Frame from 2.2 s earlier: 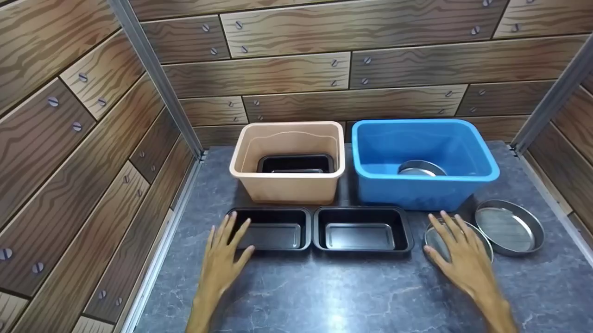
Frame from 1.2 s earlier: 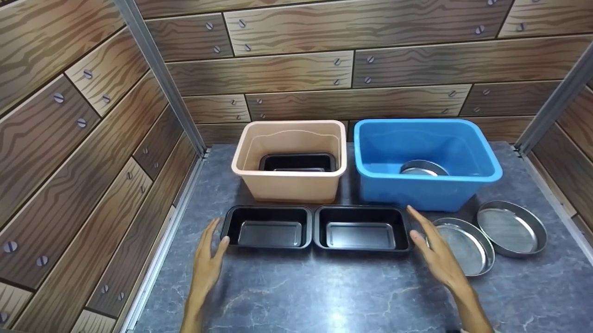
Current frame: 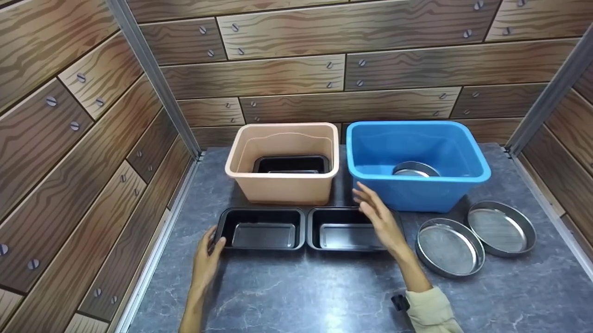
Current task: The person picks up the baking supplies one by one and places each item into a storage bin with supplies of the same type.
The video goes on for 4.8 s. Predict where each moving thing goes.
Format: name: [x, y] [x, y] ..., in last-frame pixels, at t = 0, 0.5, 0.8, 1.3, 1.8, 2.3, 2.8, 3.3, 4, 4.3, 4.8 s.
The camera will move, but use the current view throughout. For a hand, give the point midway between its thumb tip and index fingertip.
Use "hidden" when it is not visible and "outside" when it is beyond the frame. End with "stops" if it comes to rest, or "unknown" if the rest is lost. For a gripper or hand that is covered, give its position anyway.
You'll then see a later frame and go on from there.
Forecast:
black loaf pan: [260, 229] [260, 229] [260, 229] [260, 229] [260, 229] [262, 229] [261, 227] [261, 227] [254, 221] [255, 215] [249, 203]
left hand: [231, 234] [237, 236] [238, 236] [239, 235] [239, 235] [240, 233] [237, 228] [237, 229] [232, 226] [229, 222] [223, 214]
right hand: [367, 196] [351, 186] [345, 183] [338, 174] [336, 168] stops

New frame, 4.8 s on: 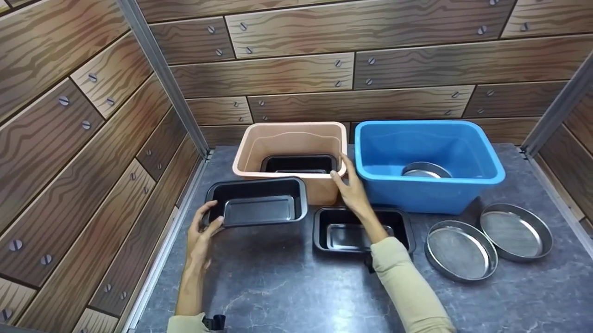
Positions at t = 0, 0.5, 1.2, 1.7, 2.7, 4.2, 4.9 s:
black loaf pan: [256, 203] [254, 192] [254, 176] [254, 165] [270, 152] [284, 154] [294, 155]
left hand: [230, 213] [228, 205] [228, 191] [231, 183] [254, 167] [280, 156] [287, 159]

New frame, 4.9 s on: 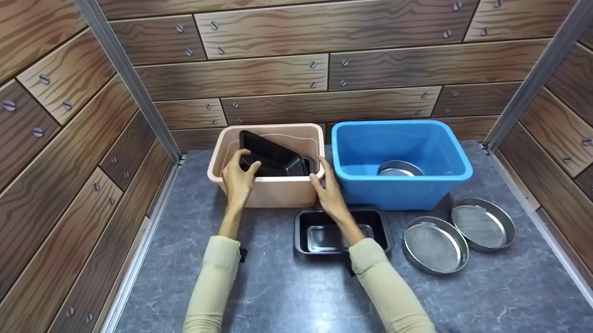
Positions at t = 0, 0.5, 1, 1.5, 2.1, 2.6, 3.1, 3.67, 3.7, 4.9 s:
left hand: [264, 162] [265, 164] [258, 162] [254, 165] [257, 172] [253, 177] [245, 183] [246, 192] [247, 192] [276, 208]

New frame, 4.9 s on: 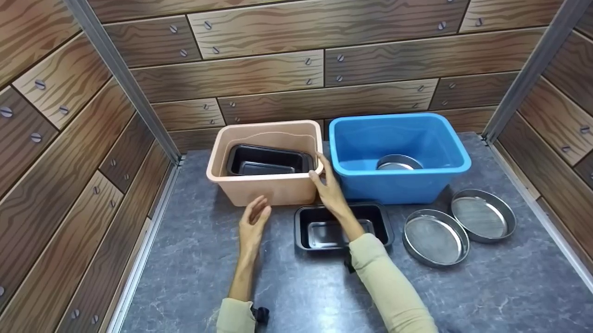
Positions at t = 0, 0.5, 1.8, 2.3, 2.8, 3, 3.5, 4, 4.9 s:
black loaf pan: [340, 228] [340, 228] [340, 228] [339, 227] [340, 227] [340, 227] [338, 226] [334, 227] [321, 227]
left hand: [276, 206] [291, 214] [314, 229] [315, 229] [313, 228] [312, 226] [309, 223] [304, 223] [292, 224]

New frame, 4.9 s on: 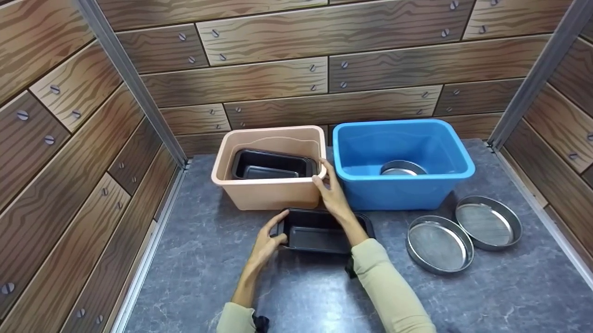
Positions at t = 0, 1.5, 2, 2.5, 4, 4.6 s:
black loaf pan: [323, 232] [294, 235] [284, 232] [274, 224] [246, 187] [241, 170]
left hand: [295, 228] [265, 227] [253, 224] [242, 221] [210, 196] [206, 182]

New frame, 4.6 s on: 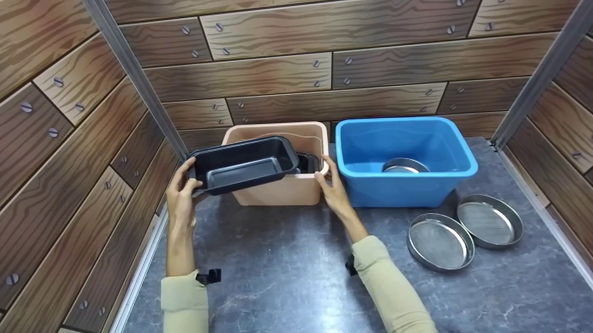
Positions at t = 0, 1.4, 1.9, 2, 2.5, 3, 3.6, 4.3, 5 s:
black loaf pan: [244, 166] [255, 152] [256, 152] [255, 152] [263, 156] [265, 156] [270, 159] stops
left hand: [208, 176] [229, 161] [233, 159] [233, 158] [248, 157] [254, 155] [253, 159] [260, 166] [306, 180]
right hand: [327, 169] [328, 169] [328, 170] [327, 170] [328, 170] [328, 169] [329, 170] [329, 169] [348, 188]

